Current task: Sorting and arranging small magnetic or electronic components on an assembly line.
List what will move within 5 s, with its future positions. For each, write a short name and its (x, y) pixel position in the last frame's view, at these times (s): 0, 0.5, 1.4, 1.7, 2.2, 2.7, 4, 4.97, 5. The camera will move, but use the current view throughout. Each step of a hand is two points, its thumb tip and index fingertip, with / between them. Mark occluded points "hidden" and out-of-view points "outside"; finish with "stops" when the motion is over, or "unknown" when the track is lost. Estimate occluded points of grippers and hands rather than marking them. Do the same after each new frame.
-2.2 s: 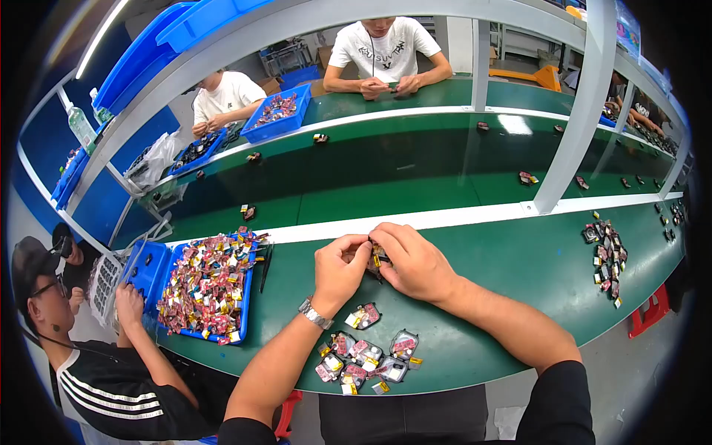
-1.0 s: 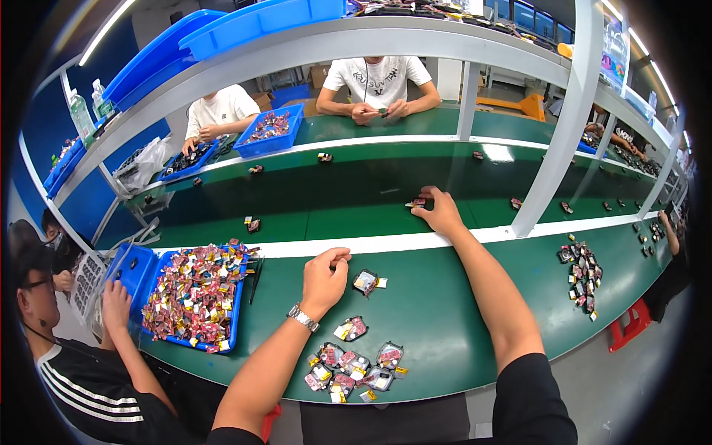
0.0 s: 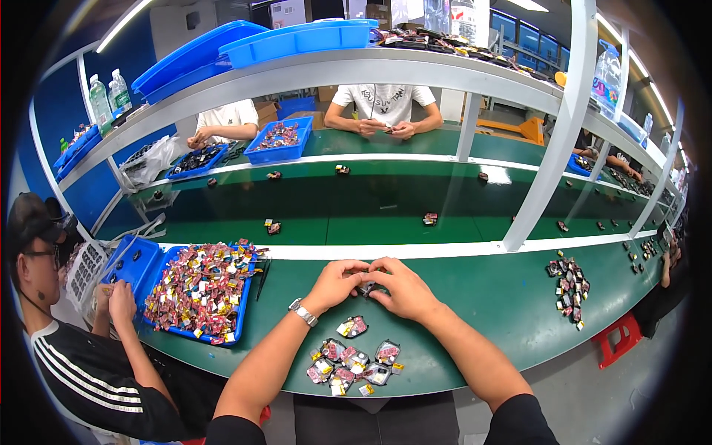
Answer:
small black casing with red circuit board: (365, 287) (369, 280) (372, 278) (372, 277) (373, 270) stops
left hand: (362, 276)/(371, 270) (365, 276)/(371, 264) (364, 277)/(371, 265) (365, 276)/(371, 265) (362, 273)/(365, 263) (362, 272)/(364, 262) (359, 267)/(363, 256) stops
right hand: (374, 295)/(367, 281) (375, 283)/(375, 279) (377, 284)/(376, 280) (377, 283)/(374, 278) (374, 282)/(368, 273) (373, 279)/(369, 271) (375, 275)/(373, 266) (375, 270)/(377, 259) (376, 269)/(378, 258)

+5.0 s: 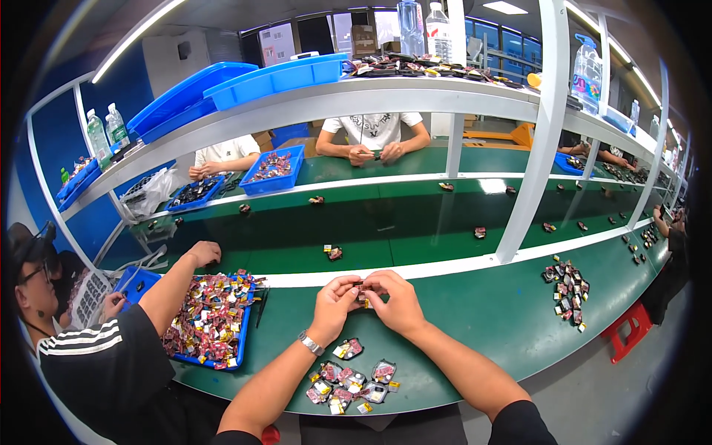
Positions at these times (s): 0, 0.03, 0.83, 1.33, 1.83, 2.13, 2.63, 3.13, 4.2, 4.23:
small black casing with red circuit board: (363, 293) (364, 293) (367, 283) (400, 246) stops
small black casing with red circuit board: (334, 254) (334, 254) (334, 254) (331, 254) (326, 315) (350, 301) (343, 299) (354, 299) (362, 299) (362, 298)
left hand: (355, 289)/(357, 279) (356, 290)/(358, 280) (355, 288)/(356, 274) (328, 281)/(329, 272) (357, 295)/(366, 290) (355, 292)/(364, 281) (358, 297)/(366, 281) (355, 303)/(360, 286) (353, 297)/(363, 287) (353, 297)/(364, 287)
right hand: (367, 293)/(368, 283) (368, 291)/(369, 281) (374, 277)/(379, 271) (346, 257)/(363, 247) (374, 307)/(364, 282) (370, 305)/(363, 294) (370, 307)/(367, 298) (365, 306)/(364, 302) (363, 304)/(359, 297) (364, 304)/(359, 297)

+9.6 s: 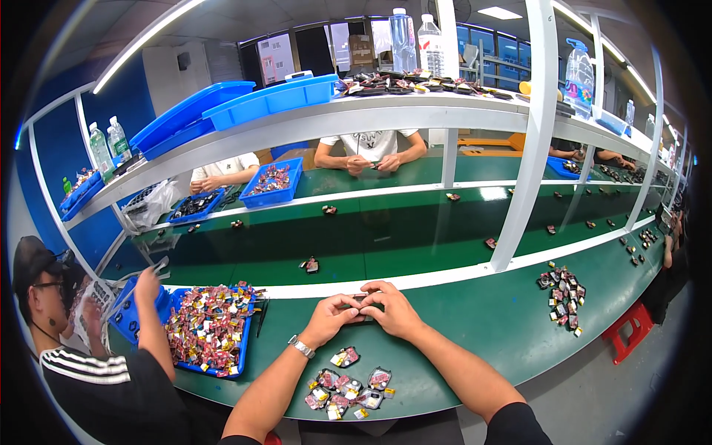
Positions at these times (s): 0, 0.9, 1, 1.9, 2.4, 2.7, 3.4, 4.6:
left hand: (355, 310)/(358, 307) (354, 304)/(359, 294) stops
right hand: (364, 311)/(364, 307) (362, 311)/(361, 306) (361, 311)/(359, 306) (356, 313)/(350, 302) (363, 309)/(359, 300) (366, 307)/(361, 297) (361, 306)/(361, 300) (360, 309)/(362, 304)

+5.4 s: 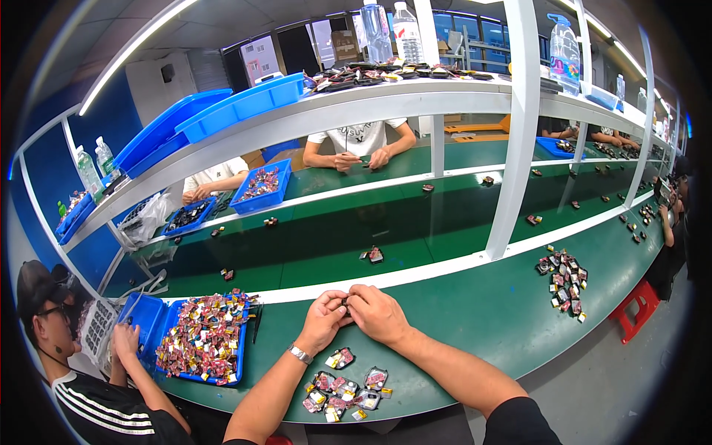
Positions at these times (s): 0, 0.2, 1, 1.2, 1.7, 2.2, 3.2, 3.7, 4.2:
small black casing with red circuit board: (346, 304) (346, 303) (345, 307) (347, 305) (406, 251) (440, 244) stops
small black casing with red circuit board: (375, 256) (375, 256) (375, 256) (375, 256) (375, 256) (378, 259) (348, 315) (327, 315) (335, 313)
right hand: (353, 310)/(353, 302) (353, 308)/(355, 303) (351, 310)/(351, 304) (352, 310)/(352, 305) (416, 241)/(417, 241) (400, 257)/(414, 238) (355, 322)/(352, 312) (360, 311)/(362, 308) (361, 318)/(361, 314)

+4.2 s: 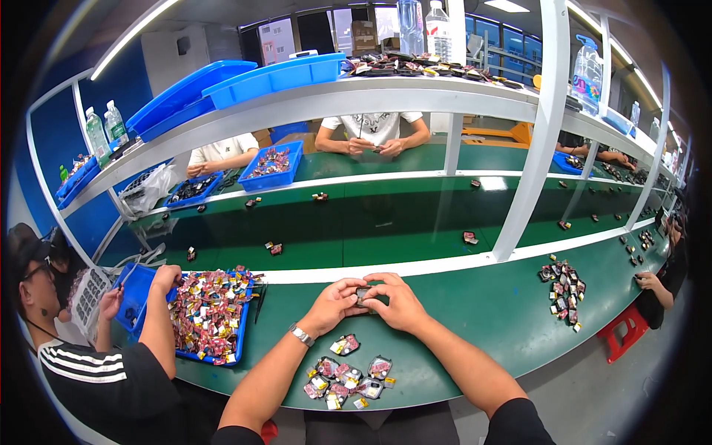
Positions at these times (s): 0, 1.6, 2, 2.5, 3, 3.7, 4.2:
small black casing with red circuit board: (363, 296) (361, 291) (360, 293) (359, 294) (356, 291) (400, 258) (423, 240)
small black casing with red circuit board: (276, 249) (276, 249) (276, 249) (276, 249) (276, 249) (276, 249) (272, 265)
left hand: (356, 297)/(364, 284) (352, 292)/(358, 282) (351, 291)/(356, 281) (353, 288)/(356, 281) (355, 293)/(358, 282) (319, 273)/(321, 265) (313, 265)/(312, 263)
right hand: (368, 306)/(368, 302) (363, 299)/(359, 290) (365, 300)/(362, 290) (362, 294)/(362, 286) (364, 294)/(365, 288) (398, 240)/(405, 236) (337, 253)/(342, 235)

